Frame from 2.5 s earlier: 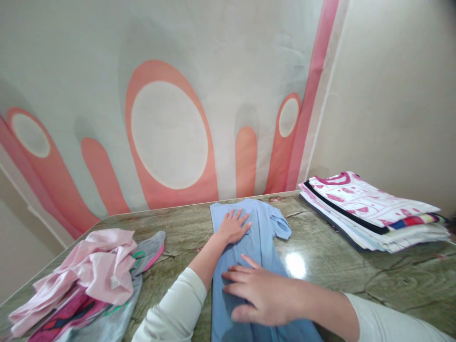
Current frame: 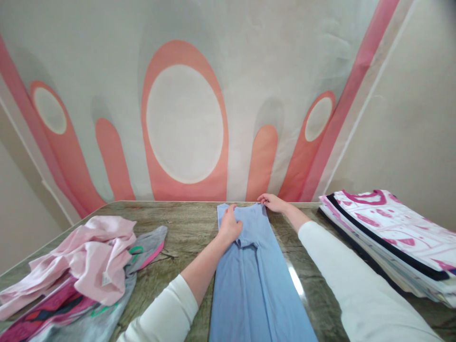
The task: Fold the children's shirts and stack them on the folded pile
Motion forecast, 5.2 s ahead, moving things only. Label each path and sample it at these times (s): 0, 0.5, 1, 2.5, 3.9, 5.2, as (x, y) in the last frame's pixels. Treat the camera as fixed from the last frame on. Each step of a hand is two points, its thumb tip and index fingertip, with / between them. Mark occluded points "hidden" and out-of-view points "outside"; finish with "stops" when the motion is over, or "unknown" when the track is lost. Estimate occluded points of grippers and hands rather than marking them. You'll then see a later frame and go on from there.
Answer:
left hand: (239, 222)/(237, 206) (237, 215)/(240, 205) (232, 219)/(237, 213) (251, 231)/(250, 220) (251, 231)/(249, 219) (234, 220)/(232, 212)
right hand: (266, 205)/(259, 202) (265, 207)/(256, 199) (260, 203)/(254, 200) (261, 217)/(259, 211) (259, 214)/(258, 206) (264, 217)/(266, 208)

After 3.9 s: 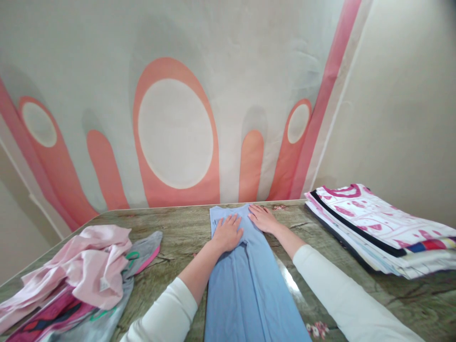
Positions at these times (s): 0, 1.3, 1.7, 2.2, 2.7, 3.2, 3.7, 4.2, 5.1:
light blue shirt: (244, 261) (246, 266) (246, 271) stops
left hand: (243, 230)/(242, 219) (227, 221)/(225, 214) (224, 221)/(221, 220) (225, 216)/(221, 211) (223, 216)/(227, 213) (220, 214)/(217, 206) (233, 246)/(236, 241) (228, 240)/(234, 241) (233, 231)/(233, 221)
right hand: (251, 214)/(250, 207) (255, 216)/(257, 208) (248, 243)/(245, 232) (249, 249)/(245, 240) (249, 249)/(245, 241) (247, 249)/(244, 242) (254, 243)/(247, 240) (253, 243)/(245, 234) (243, 253)/(240, 235)

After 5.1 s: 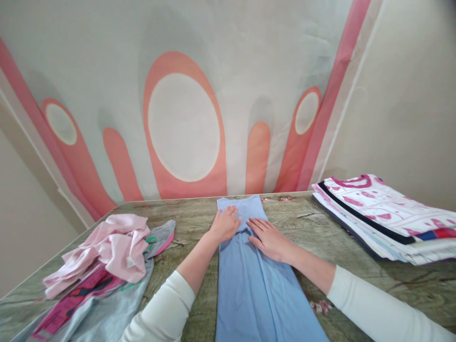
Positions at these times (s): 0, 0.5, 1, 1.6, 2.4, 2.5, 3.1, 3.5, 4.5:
left hand: (240, 219)/(240, 210) (252, 228)/(252, 218) unknown
right hand: (250, 238)/(247, 223) (248, 217)/(247, 207) (250, 206)/(252, 199) (249, 204)/(249, 197) (250, 217)/(247, 208) (255, 224)/(251, 213) (252, 235)/(254, 236) (250, 236)/(251, 239) (262, 267)/(255, 254)

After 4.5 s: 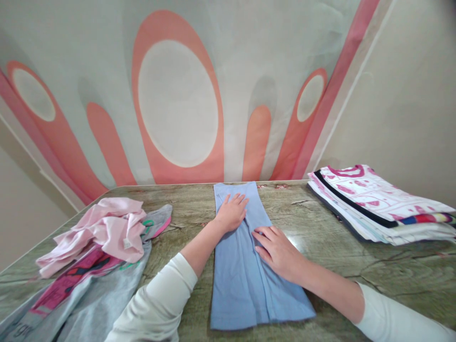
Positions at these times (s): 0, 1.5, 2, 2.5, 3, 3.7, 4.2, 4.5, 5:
left hand: (247, 211)/(250, 201) (254, 242)/(254, 227) (260, 261)/(265, 261) unknown
right hand: (257, 248)/(251, 237) (266, 229)/(263, 213) (268, 230)/(260, 219) stops

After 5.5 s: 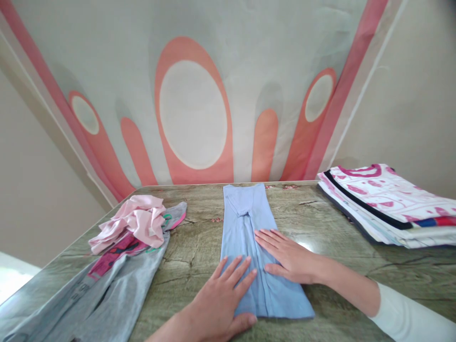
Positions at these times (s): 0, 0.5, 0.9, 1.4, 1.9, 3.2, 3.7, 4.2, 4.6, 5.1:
light blue shirt: (254, 237) (255, 242) (254, 244) (253, 236) (250, 212) stops
left hand: (258, 324)/(260, 274) (214, 300)/(235, 288) (228, 311)/(249, 304) (230, 254)/(234, 266) (229, 190)/(232, 192) (227, 196)/(231, 189) (254, 211)/(257, 204) (259, 222)/(260, 207) (257, 223)/(261, 209) (269, 236)/(276, 226)
right hand: (268, 270)/(255, 239) (305, 274)/(284, 266) (300, 290)/(281, 288) (288, 240)/(283, 245) (259, 190)/(258, 194) (267, 193)/(263, 188) (267, 192)/(263, 184) (264, 197)/(265, 189) (274, 190)/(267, 185) (267, 197)/(262, 192)

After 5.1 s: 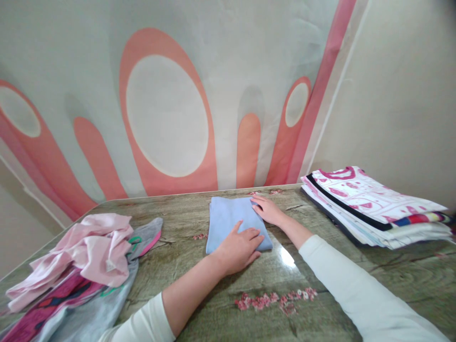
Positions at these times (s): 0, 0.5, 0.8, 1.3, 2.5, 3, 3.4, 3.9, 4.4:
light blue shirt: (237, 223) (234, 222) (234, 221) (234, 221) (230, 218) (247, 221) stops
left hand: (261, 254)/(268, 240) (257, 246)/(259, 248) (259, 254)/(266, 238) (257, 240)/(260, 235) (231, 224)/(226, 213) (265, 260)/(257, 238) (207, 219)/(211, 208) stops
right hand: (254, 206)/(249, 200) (255, 206)/(251, 200) (257, 204)/(252, 200) (257, 204)/(253, 201) (233, 227)/(231, 218) (270, 204)/(268, 197) (237, 237)/(234, 229) (240, 240)/(235, 237) (240, 246)/(236, 240)

